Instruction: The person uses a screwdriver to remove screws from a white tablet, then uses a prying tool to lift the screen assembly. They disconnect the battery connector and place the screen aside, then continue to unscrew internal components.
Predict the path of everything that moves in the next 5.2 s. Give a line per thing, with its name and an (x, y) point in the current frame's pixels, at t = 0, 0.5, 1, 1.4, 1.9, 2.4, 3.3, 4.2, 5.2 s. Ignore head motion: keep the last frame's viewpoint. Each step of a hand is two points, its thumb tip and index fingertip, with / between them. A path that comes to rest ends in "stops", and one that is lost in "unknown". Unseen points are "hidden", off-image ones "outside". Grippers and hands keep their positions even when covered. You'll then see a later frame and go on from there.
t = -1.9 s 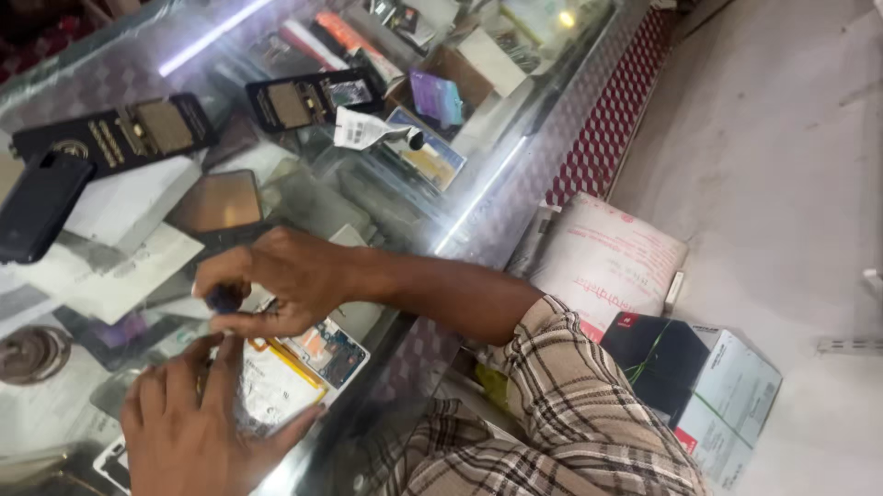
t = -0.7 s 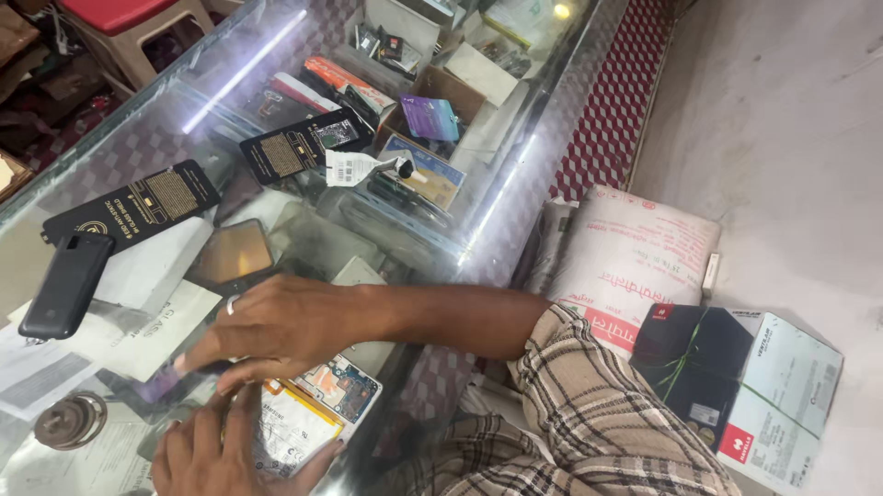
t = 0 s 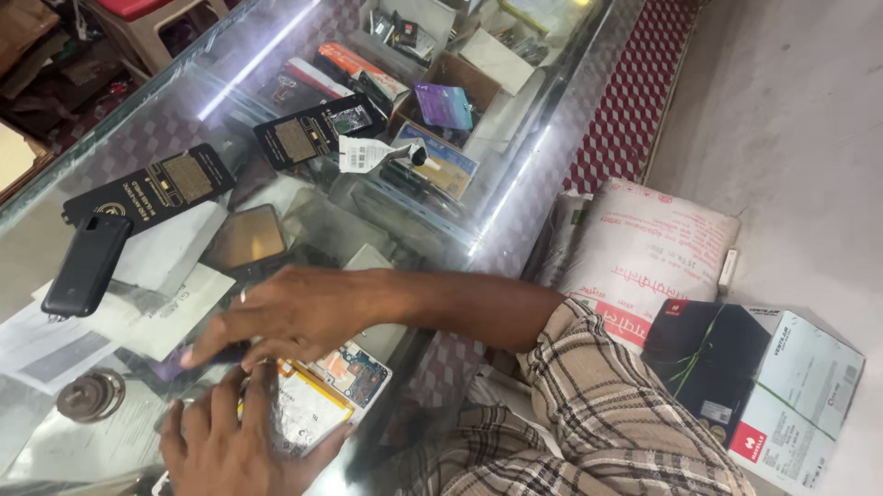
blue-handled precision screwdriver: (232, 353) (237, 346) (237, 347) (235, 359) (239, 357) (233, 345) (243, 350) (240, 339) (250, 325)
left hand: (335, 425)/(254, 366) (348, 427)/(265, 372) (350, 428)/(264, 373) (349, 428)/(267, 371) (348, 430)/(268, 367) (348, 433)/(269, 368) (351, 424)/(270, 361) (347, 422)/(271, 358) (346, 410)/(282, 359)
right hand: (247, 375)/(192, 359) (249, 370)/(191, 336) (251, 373)/(188, 339) (253, 385)/(189, 356) (254, 378)/(192, 358) (251, 368)/(185, 336) (258, 382)/(197, 351) (257, 362)/(199, 329) (274, 343)/(226, 317)

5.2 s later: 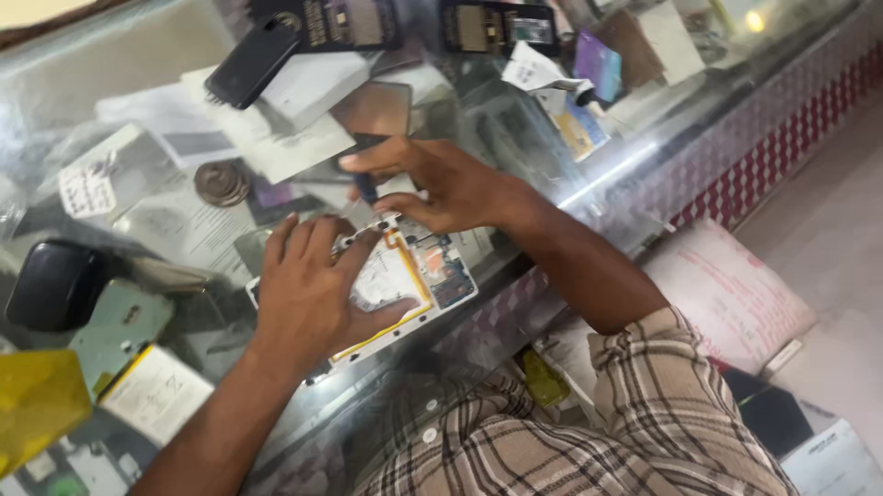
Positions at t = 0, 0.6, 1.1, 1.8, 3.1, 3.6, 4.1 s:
blue-handled precision screwdriver: (366, 186) (364, 188) (363, 190) (361, 176) (372, 146) (400, 91) (374, 109)
left hand: (408, 305)/(372, 232) (405, 311)/(352, 233) (400, 309)/(350, 228) (393, 309)/(338, 234) (401, 292)/(361, 207) (418, 293)/(356, 178) (405, 308)/(330, 198)
right hand: (374, 214)/(354, 166) (368, 222)/(348, 164) (364, 224)/(345, 166) (364, 208)/(341, 153) (372, 166)/(359, 100) (403, 112)/(393, 38) (375, 125)/(370, 57)

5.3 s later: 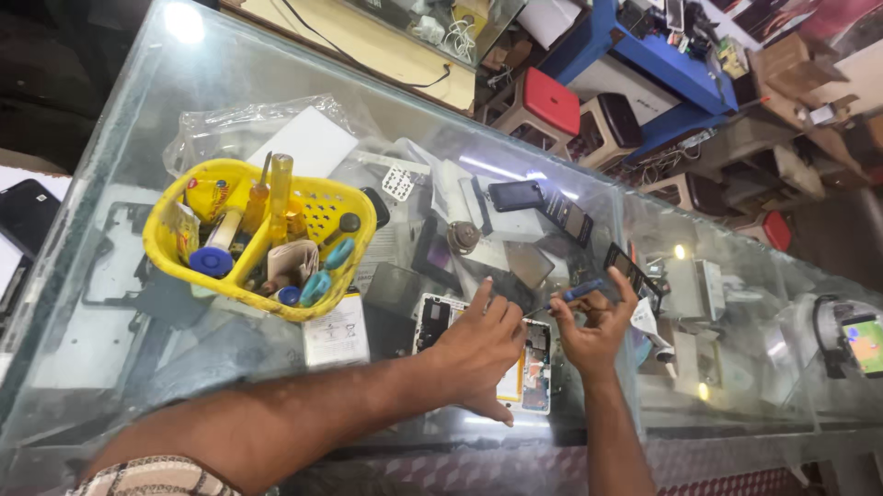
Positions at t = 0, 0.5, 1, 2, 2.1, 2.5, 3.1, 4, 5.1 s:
blue-handled precision screwdriver: (574, 293) (573, 299) (578, 305) (581, 290) (581, 291) (580, 300) (579, 309) (567, 317) (575, 317)
left hand: (505, 422)/(505, 323) (503, 421)/(503, 329) (503, 422)/(504, 330) (506, 423)/(503, 331) (506, 423)/(503, 333) (505, 423)/(502, 328) (505, 427)/(508, 328) (490, 441)/(504, 323) (498, 439)/(510, 327)
right hand: (558, 301)/(610, 271) (561, 302)/(605, 270) (563, 310)/(605, 282) (570, 294)/(610, 266) (571, 295)/(610, 267) (568, 304)/(605, 276) (569, 312)/(607, 289) (556, 316)/(595, 291) (561, 318)/(602, 297)

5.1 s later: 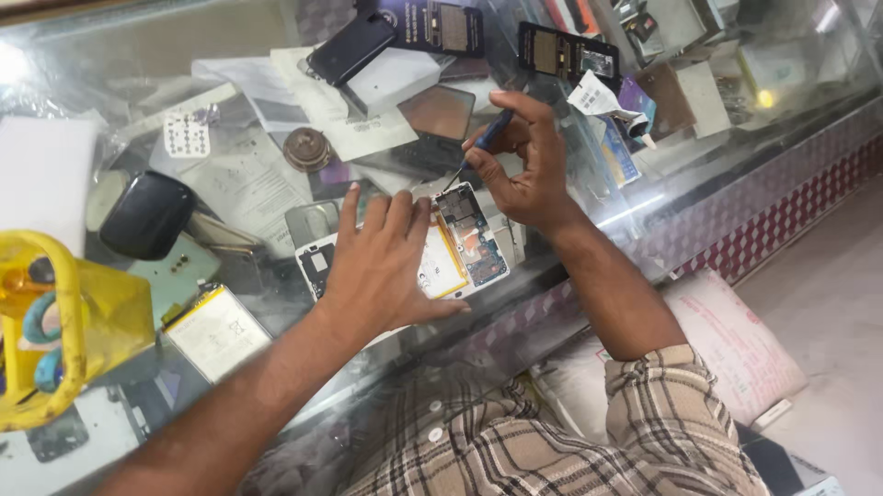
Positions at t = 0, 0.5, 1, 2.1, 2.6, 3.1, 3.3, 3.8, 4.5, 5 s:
blue-handled precision screwdriver: (481, 142) (482, 149) (508, 134) (502, 128) (541, 106) (510, 134) (513, 135) (505, 134) (500, 124) (499, 123)
left hand: (464, 314)/(420, 196) (448, 244)/(428, 196) (436, 200)/(431, 193) (427, 210)/(421, 208) (444, 207)/(432, 190) (447, 197)/(438, 195) (445, 199)/(437, 197) (439, 204)/(437, 205) (433, 199)/(433, 196) (436, 201)/(440, 190)
right hand: (469, 153)/(498, 97) (467, 168)/(492, 106) (495, 145)/(527, 88) (502, 126)/(512, 72) (546, 105)/(565, 58) (505, 139)/(528, 96) (507, 134)/(535, 94) (505, 127)/(520, 91) (503, 121)/(509, 78) (504, 117)/(507, 73)

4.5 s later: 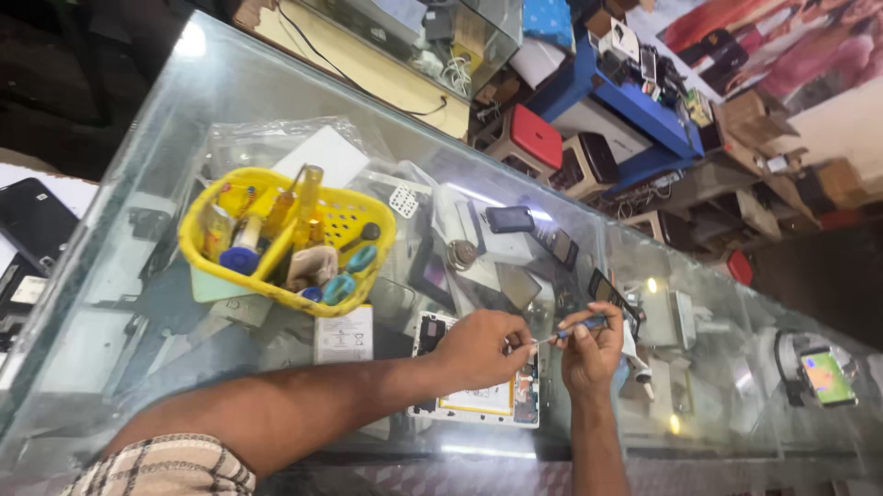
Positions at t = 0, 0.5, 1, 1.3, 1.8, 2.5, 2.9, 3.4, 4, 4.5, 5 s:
blue-handled precision screwdriver: (574, 329) (573, 328) (573, 332) (572, 336) (568, 336) (593, 333) (581, 333) (582, 343) (583, 352) (580, 355) (575, 353)
left hand: (530, 351)/(524, 348) (529, 353)/(529, 347) (532, 357)/(527, 353) (529, 360)/(524, 354) (527, 358)/(520, 356) (529, 354)/(525, 350) (531, 356)/(528, 350) (522, 361)/(520, 349) (513, 362)/(512, 351) stops
right hand: (580, 329)/(593, 307) (580, 327)/(592, 303) (580, 331)/(593, 307) (581, 334)/(594, 308) (578, 331)/(591, 309) (605, 325)/(615, 307) (586, 329)/(608, 309) (587, 340)/(614, 315) (577, 352)/(605, 337) stops

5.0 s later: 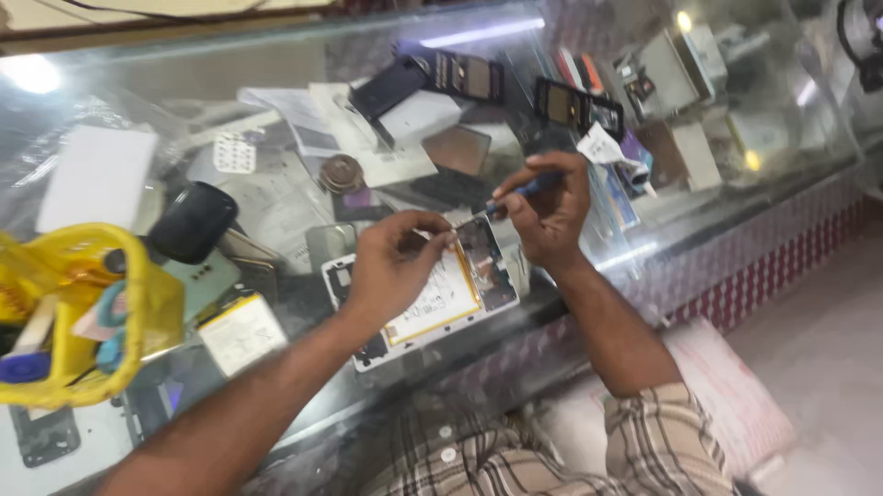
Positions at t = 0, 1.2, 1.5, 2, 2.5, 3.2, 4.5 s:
blue-handled precision screwdriver: (513, 196) (538, 172) (507, 192) (490, 201) (492, 201) (487, 204) (464, 207)
left hand: (450, 238)/(447, 227) (461, 247)/(451, 200) (440, 266)/(447, 216) (444, 270)/(436, 229) (444, 270)/(438, 230) (445, 272)/(442, 234) (433, 287)/(429, 246)
right hand: (511, 195)/(536, 162) (533, 163)/(565, 125) (492, 199)/(527, 160) (478, 205)/(504, 172) (475, 207)/(501, 178) (470, 213)/(493, 180) (442, 226)/(468, 177)

